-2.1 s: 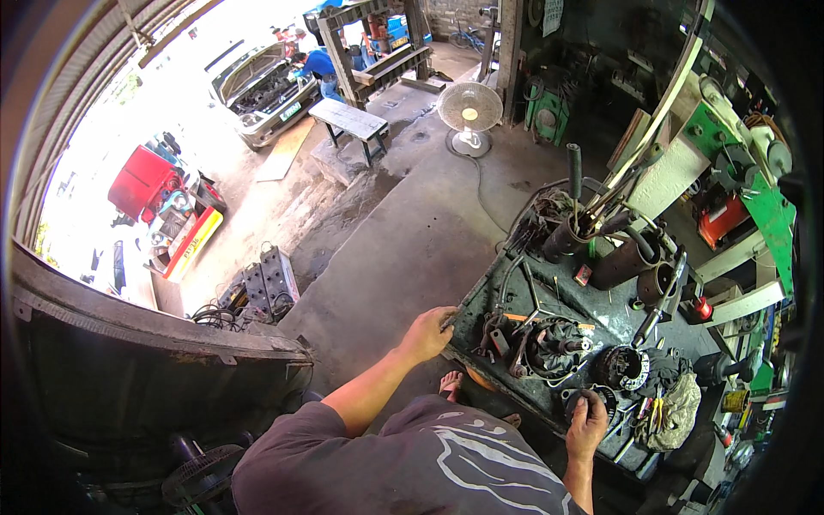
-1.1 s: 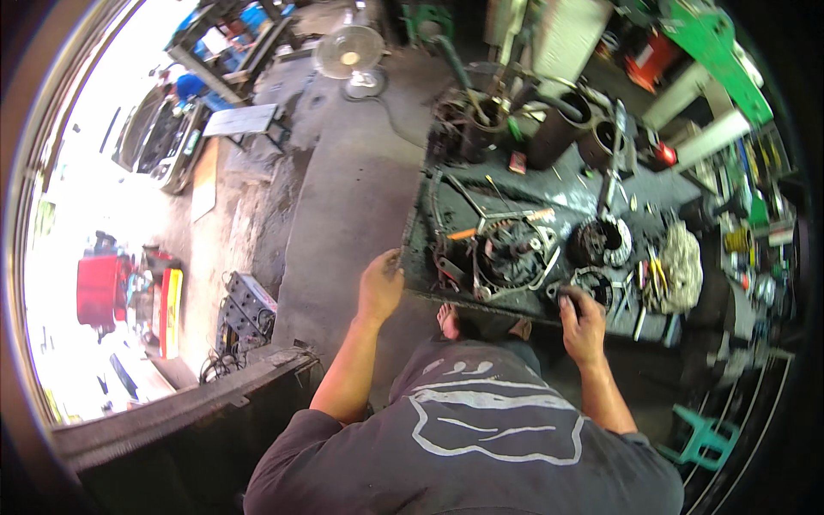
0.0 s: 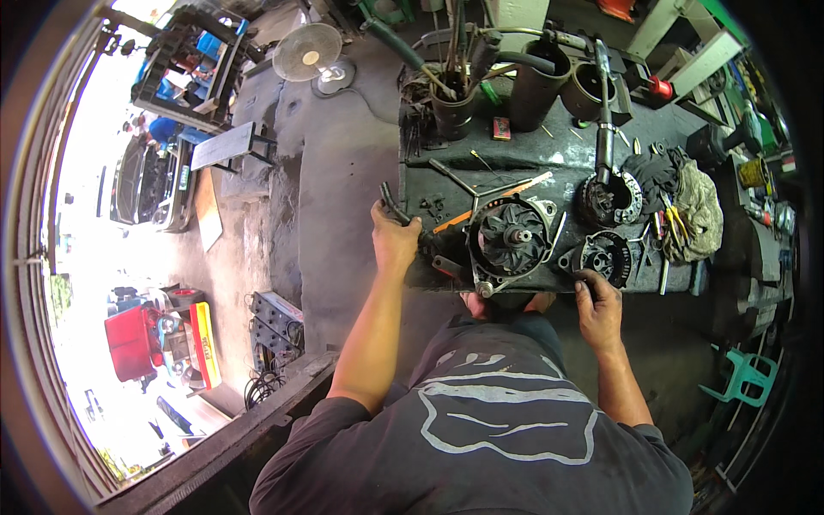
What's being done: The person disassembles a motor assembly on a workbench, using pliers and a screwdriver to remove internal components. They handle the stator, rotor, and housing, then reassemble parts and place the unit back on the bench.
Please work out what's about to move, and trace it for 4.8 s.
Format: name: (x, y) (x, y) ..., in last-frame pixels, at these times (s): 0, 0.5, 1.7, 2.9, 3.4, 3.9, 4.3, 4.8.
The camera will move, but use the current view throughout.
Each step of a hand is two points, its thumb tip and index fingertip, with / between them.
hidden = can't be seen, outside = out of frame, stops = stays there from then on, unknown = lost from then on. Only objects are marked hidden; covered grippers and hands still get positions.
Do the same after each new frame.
left hand: (417, 219)/(381, 203) (443, 219)/(442, 217) (447, 213)/(446, 207) (444, 211)/(441, 196) (378, 242)/(371, 242) (595, 340)/(603, 335) (602, 336)/(604, 329) (574, 261)/(560, 234)
right hand: (579, 282)/(577, 273) (580, 267)/(578, 259) (592, 267)/(588, 262) (596, 275)/(593, 269) (634, 256)/(630, 249) (614, 326)/(608, 312) (606, 331)/(603, 325) (606, 269)/(604, 269)

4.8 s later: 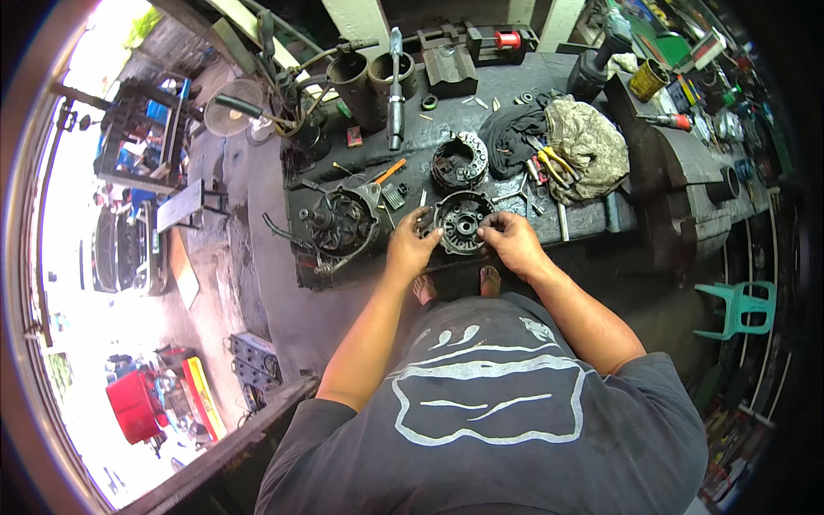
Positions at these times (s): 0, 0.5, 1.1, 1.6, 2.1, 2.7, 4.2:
round metal end housing: (463, 221) (459, 217) (473, 222) (475, 224) (468, 228) (457, 226) (441, 210)
stator ring with copper windings: (460, 161) (460, 161) (460, 161) (460, 161) (460, 161) (460, 161) (501, 183)
left hand: (443, 232)/(427, 210) (452, 251)/(428, 210) (457, 260)/(438, 226) (460, 259)/(439, 227) (458, 263)/(443, 219) (459, 263)/(442, 241) (422, 254)/(399, 220)
right hand: (478, 230)/(478, 231) (459, 219)/(462, 217) (463, 222)/(468, 221) (467, 221)/(471, 222) (516, 205)/(518, 203) (494, 165)/(477, 174) (516, 236)/(508, 212)

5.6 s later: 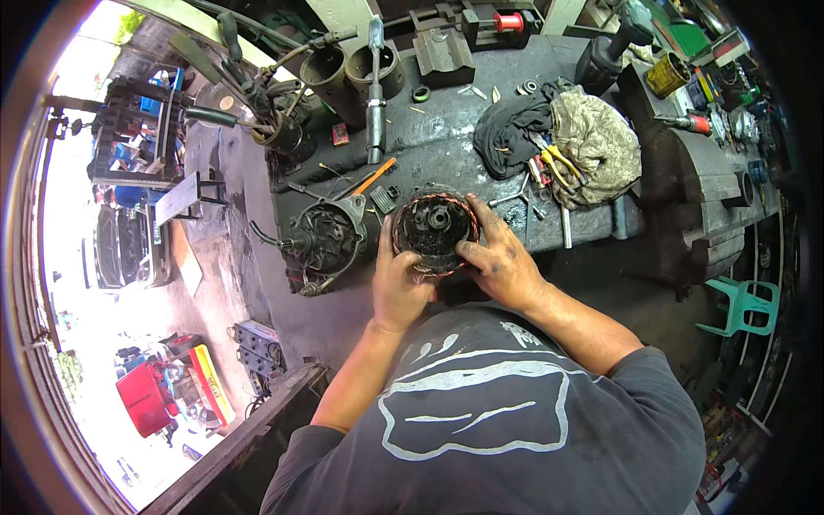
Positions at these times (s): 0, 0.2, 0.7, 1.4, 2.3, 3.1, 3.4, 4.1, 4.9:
left hand: (448, 270)/(426, 255) (438, 259)/(415, 243) (439, 256)/(416, 238) (444, 257)/(417, 228) (425, 192)/(422, 184) (406, 203)/(406, 193) (398, 208)/(403, 197) (390, 222)/(395, 210) (396, 219)/(400, 207)
right hand: (468, 265)/(459, 248) (461, 257)/(453, 238) (459, 258)/(452, 235) (463, 254)/(457, 228) (481, 255)/(477, 237) (472, 250)/(466, 232) (466, 252)/(462, 234) (461, 255)/(458, 237) (464, 251)/(458, 230)

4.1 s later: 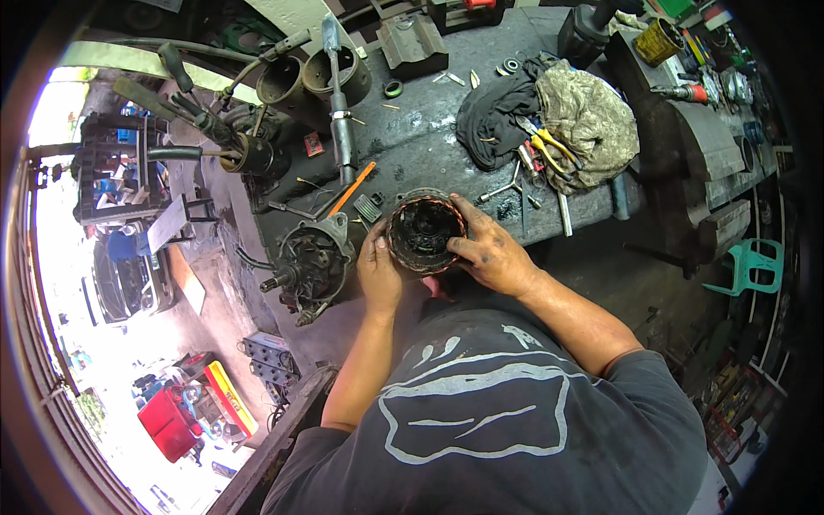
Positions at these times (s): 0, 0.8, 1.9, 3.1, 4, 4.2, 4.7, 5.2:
stator ring with copper windings: (426, 232) (432, 225) (438, 222) (442, 219) (444, 210) (438, 210) (442, 207) (444, 212)
left hand: (379, 237)/(383, 221) (385, 232)/(387, 217) (444, 259)/(396, 210) (447, 251)/(398, 203) (399, 196)/(410, 194) (395, 197)/(408, 196) (407, 194)/(409, 190) (411, 192)/(407, 188)
right hand: (457, 263)/(452, 245) (460, 257)/(451, 237) (459, 259)/(453, 236) (437, 276)/(444, 229) (421, 272)/(438, 221) (420, 279)/(431, 228) (421, 280)/(431, 221) (425, 276)/(446, 217)

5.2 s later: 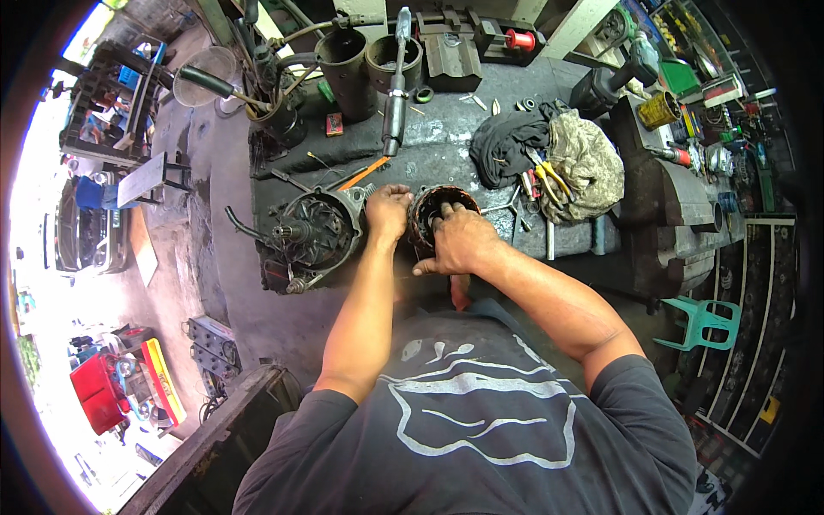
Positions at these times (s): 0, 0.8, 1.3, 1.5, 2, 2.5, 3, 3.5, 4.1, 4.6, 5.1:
round metal end housing: (438, 221) (438, 221) (438, 221) (438, 221) (434, 224) (429, 228) (434, 226) (438, 219) (451, 207) (455, 192) (470, 192)
stator ring with copper windings: (444, 218) (444, 220) (439, 221) (439, 221) (426, 222) (412, 221) (415, 215) (416, 211) (437, 198) (446, 187) (463, 195)
blue-handled screwdriver: hidden hidden hidden hidden hidden (684, 233) (684, 233) (684, 233) (741, 271) (474, 215) (465, 200)
left hand: (409, 196)/(405, 192) (406, 201)/(399, 196) (402, 204)/(400, 197) (393, 203)/(392, 198) (442, 262)/(391, 206) (424, 268)/(365, 229) (429, 254)/(380, 219) (448, 218)/(380, 220) (444, 230)/(409, 182) (447, 225)/(421, 157) (459, 231)/(445, 162)
right hand: (417, 273)/(444, 222) (431, 283)/(438, 237) (468, 244)/(474, 211) (492, 220)/(502, 196) (534, 197)/(544, 178) (523, 238)/(527, 208) (730, 302)/(729, 296) (657, 228)/(653, 225) (743, 280)/(741, 270) (514, 219)/(524, 200) (490, 196)/(493, 177)

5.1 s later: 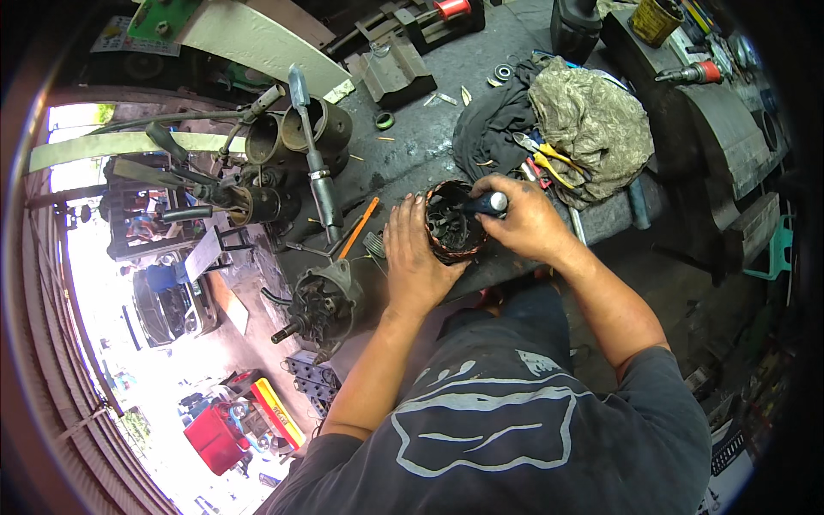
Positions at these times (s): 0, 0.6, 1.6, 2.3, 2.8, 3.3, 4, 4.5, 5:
round metal end housing: (449, 225) (433, 227) (430, 230) (429, 240) (423, 234) (416, 232) (428, 231) (423, 239) (441, 241)
stator ring with copper windings: (455, 220) (437, 222) (434, 224) (419, 236) (412, 234) (405, 233) (414, 233) (422, 233) (446, 234)
blue-handled screwdriver: (479, 205) (480, 205) (460, 181) (577, 199) (619, 230) (604, 214) (576, 209) (520, 169) (511, 190)
left hand: (466, 256)/(418, 196) (451, 262)/(398, 199) (449, 262)/(391, 204) (430, 241)/(422, 232) (431, 225)/(409, 231) (417, 228)/(400, 233) (426, 226)/(411, 226) (451, 271)/(377, 235) (468, 259)/(404, 238)
right hand: (479, 216)/(477, 192) (481, 214)/(478, 189) (451, 192)/(452, 162) (595, 211)/(596, 180) (629, 241)/(630, 213) (611, 225)/(616, 205) (568, 220)/(570, 195) (545, 214)/(523, 187) (472, 255)/(467, 225)

